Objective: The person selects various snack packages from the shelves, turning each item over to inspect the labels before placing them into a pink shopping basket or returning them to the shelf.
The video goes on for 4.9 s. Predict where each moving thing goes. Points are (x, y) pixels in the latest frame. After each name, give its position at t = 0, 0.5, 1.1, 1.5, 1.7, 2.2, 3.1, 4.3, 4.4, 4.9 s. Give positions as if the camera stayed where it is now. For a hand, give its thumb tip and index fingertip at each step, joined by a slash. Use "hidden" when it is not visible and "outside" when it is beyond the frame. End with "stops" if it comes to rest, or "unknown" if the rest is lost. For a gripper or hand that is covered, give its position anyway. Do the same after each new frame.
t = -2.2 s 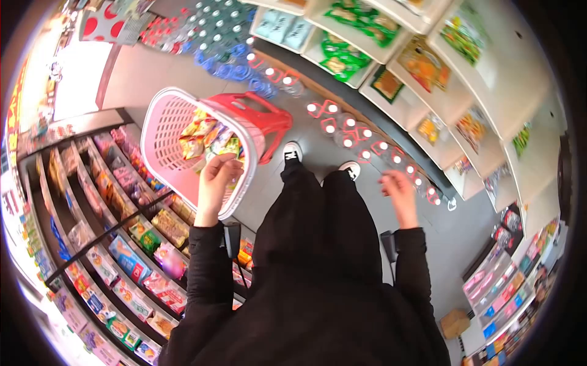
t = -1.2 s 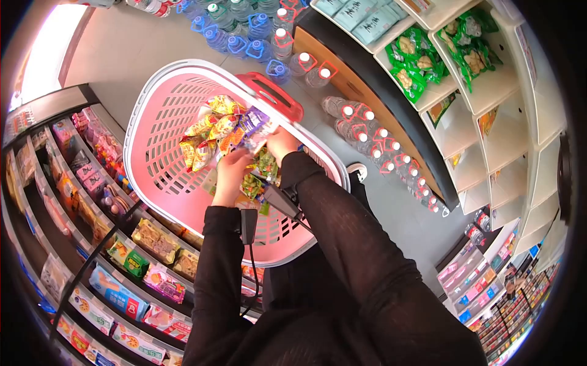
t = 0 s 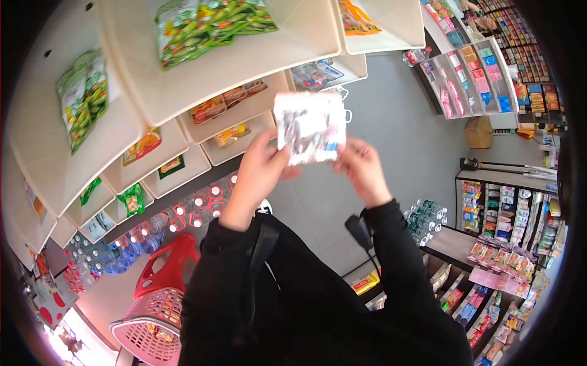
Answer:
silver-white snack packet: (311, 127) (325, 74) (314, 76) stops
green edamame pouch: (167, 319) (167, 319) (167, 319) (167, 319) (167, 319) (163, 318) (140, 317) (74, 120) stops
left hand: (289, 147)/(285, 134) (317, 61)/(318, 54) (187, 272)/(189, 265) (148, 337)/(146, 332) (167, 334)/(166, 332) (173, 322)/(175, 319) (134, 330)/(134, 324) (63, 164)/(58, 135) (49, 214)/(31, 182) (139, 342)/(135, 337)
right hand: (342, 145)/(335, 149) (343, 58)/(336, 59) (237, 250)/(232, 246) (159, 342)/(155, 340) (161, 349)/(160, 346) (163, 316)/(165, 314) (148, 322)/(150, 315) (81, 137)/(68, 117) (66, 179)/(48, 161) (161, 323)/(156, 319)

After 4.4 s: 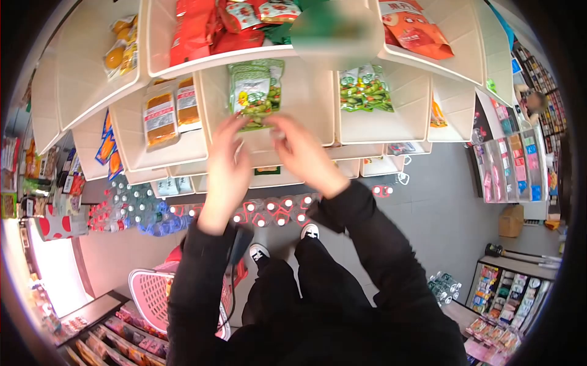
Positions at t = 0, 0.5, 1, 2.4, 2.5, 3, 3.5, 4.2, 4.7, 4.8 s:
green edamame pouch: (207, 301) (207, 301) (207, 301) (176, 299) (186, 298) (274, 270) (326, 204) (367, 175) (354, 87) (348, 87)
left hand: (243, 149)/(245, 120) (180, 291)/(177, 285) (187, 319)/(186, 316) (159, 322)/(157, 314) (168, 323)/(166, 313) (261, 298)/(265, 283) (317, 234)/(318, 219) (364, 190)/(363, 176) (365, 156)/(358, 127) (345, 178)/(345, 153)
right hand: (278, 139)/(269, 119) (235, 275)/(230, 271) (189, 319)/(187, 315) (190, 329)/(185, 322) (203, 331)/(198, 322) (304, 301)/(300, 299) (358, 229)/(346, 223) (393, 185)/(384, 184) (371, 94)/(366, 97) (364, 99)/(361, 100)

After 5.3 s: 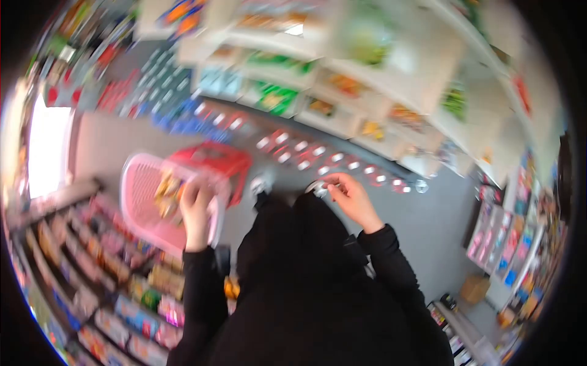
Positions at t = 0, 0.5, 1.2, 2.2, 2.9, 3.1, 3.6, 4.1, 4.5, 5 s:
white packet of brown spicy tofu: hidden (168, 192) (177, 198) (250, 180) (323, 171) (305, 167) (212, 139) (198, 101) (218, 58) (223, 49)
left hand: (206, 186)/(207, 183) (177, 215)/(178, 209) (179, 202)/(183, 202) (239, 199)/(240, 197) (307, 182)/(306, 181) (291, 179)/(291, 175) (195, 163)/(195, 153) (171, 119)/(177, 114) (196, 64)/(198, 65) (173, 106)/(175, 99)
right hand: (331, 187)/(327, 182) (179, 224)/(177, 223) (192, 188)/(193, 181) (269, 199)/(268, 192) (336, 190)/(334, 183) (319, 188)/(317, 180) (224, 159)/(223, 151) (200, 121)/(210, 100) (208, 78)/(220, 66) (214, 136)/(215, 122)

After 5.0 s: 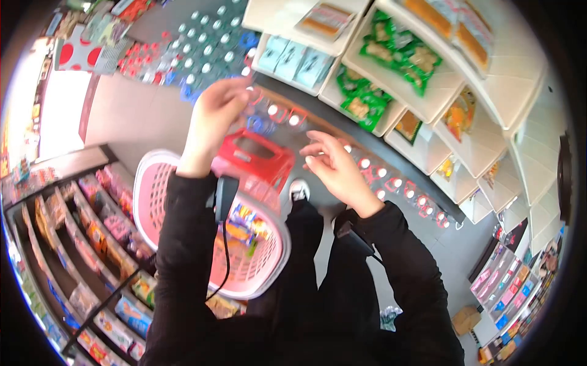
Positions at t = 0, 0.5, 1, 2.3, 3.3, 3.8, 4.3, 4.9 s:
purple snack packet: (210, 194) (210, 194) (213, 193) (399, 255) (469, 363) outside hidden outside
left hand: (246, 95)/(247, 83) (211, 230)/(206, 223) (218, 204)/(219, 209) (343, 273)/(339, 249) (434, 346)/(441, 336) (441, 362)/(452, 353) (470, 356)/(483, 343) (458, 355)/(467, 345)
right hand: (309, 162)/(309, 137) (215, 239)/(212, 232) (232, 199)/(233, 183) (378, 236)/(363, 229) (463, 332)/(462, 325) (470, 359)/(468, 350) (490, 355)/(490, 346) (477, 347)/(474, 342)

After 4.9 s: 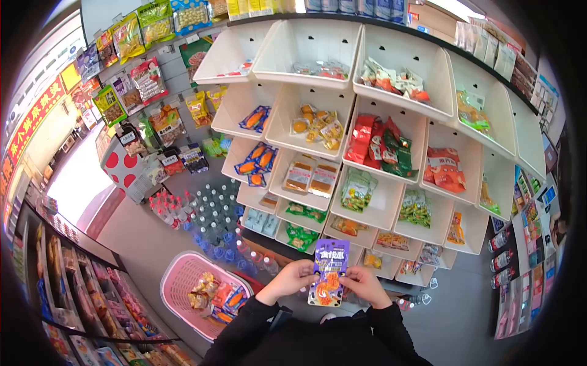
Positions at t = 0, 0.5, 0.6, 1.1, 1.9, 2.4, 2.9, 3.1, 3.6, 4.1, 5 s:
purple snack packet: (328, 273) (290, 258) (286, 256) (276, 264) (302, 283) (364, 288) (404, 287) (407, 280) (405, 265) stops
left hand: (318, 278)/(320, 272) (280, 262)/(282, 256) (276, 262)/(278, 258) (267, 269)/(269, 264) (290, 284)/(293, 279) (356, 289)/(357, 287) (397, 294)/(396, 295) (401, 286)/(401, 287) (400, 283)/(398, 280) (303, 290)/(305, 288) (230, 303)/(228, 304)
right hand: (341, 280)/(343, 282) (301, 263)/(303, 265) (297, 263)/(298, 265) (285, 268)/(286, 270) (310, 286)/(311, 286) (370, 300)/(367, 299) (405, 298)/(404, 297) (408, 289)/(407, 289) (407, 284)/(407, 282) (327, 314)/(325, 311) (232, 305)/(234, 307)

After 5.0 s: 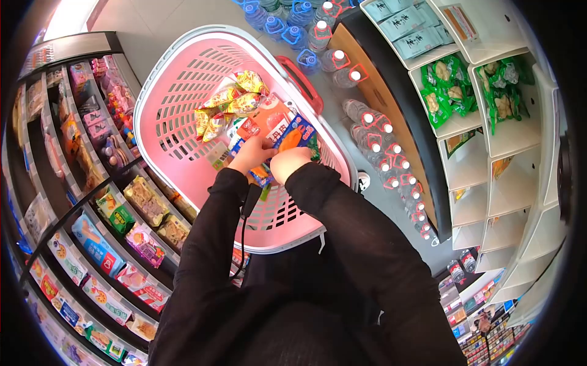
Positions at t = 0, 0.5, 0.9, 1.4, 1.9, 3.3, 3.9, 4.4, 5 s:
blue packet with orange snack: (293, 138) (237, 151) (409, 207) hidden hidden hidden hidden hidden hidden
blue packet with orange snack: (257, 170) (257, 170) (257, 170) (257, 170) (257, 170) (257, 170) (250, 162) (244, 157) (240, 148)
left hand: (275, 152)/(270, 150) (222, 187)/(227, 176) (376, 235)/(382, 222) unknown
right hand: (282, 170)/(283, 170) (284, 203)/(294, 184) (401, 249)/(397, 239) unknown

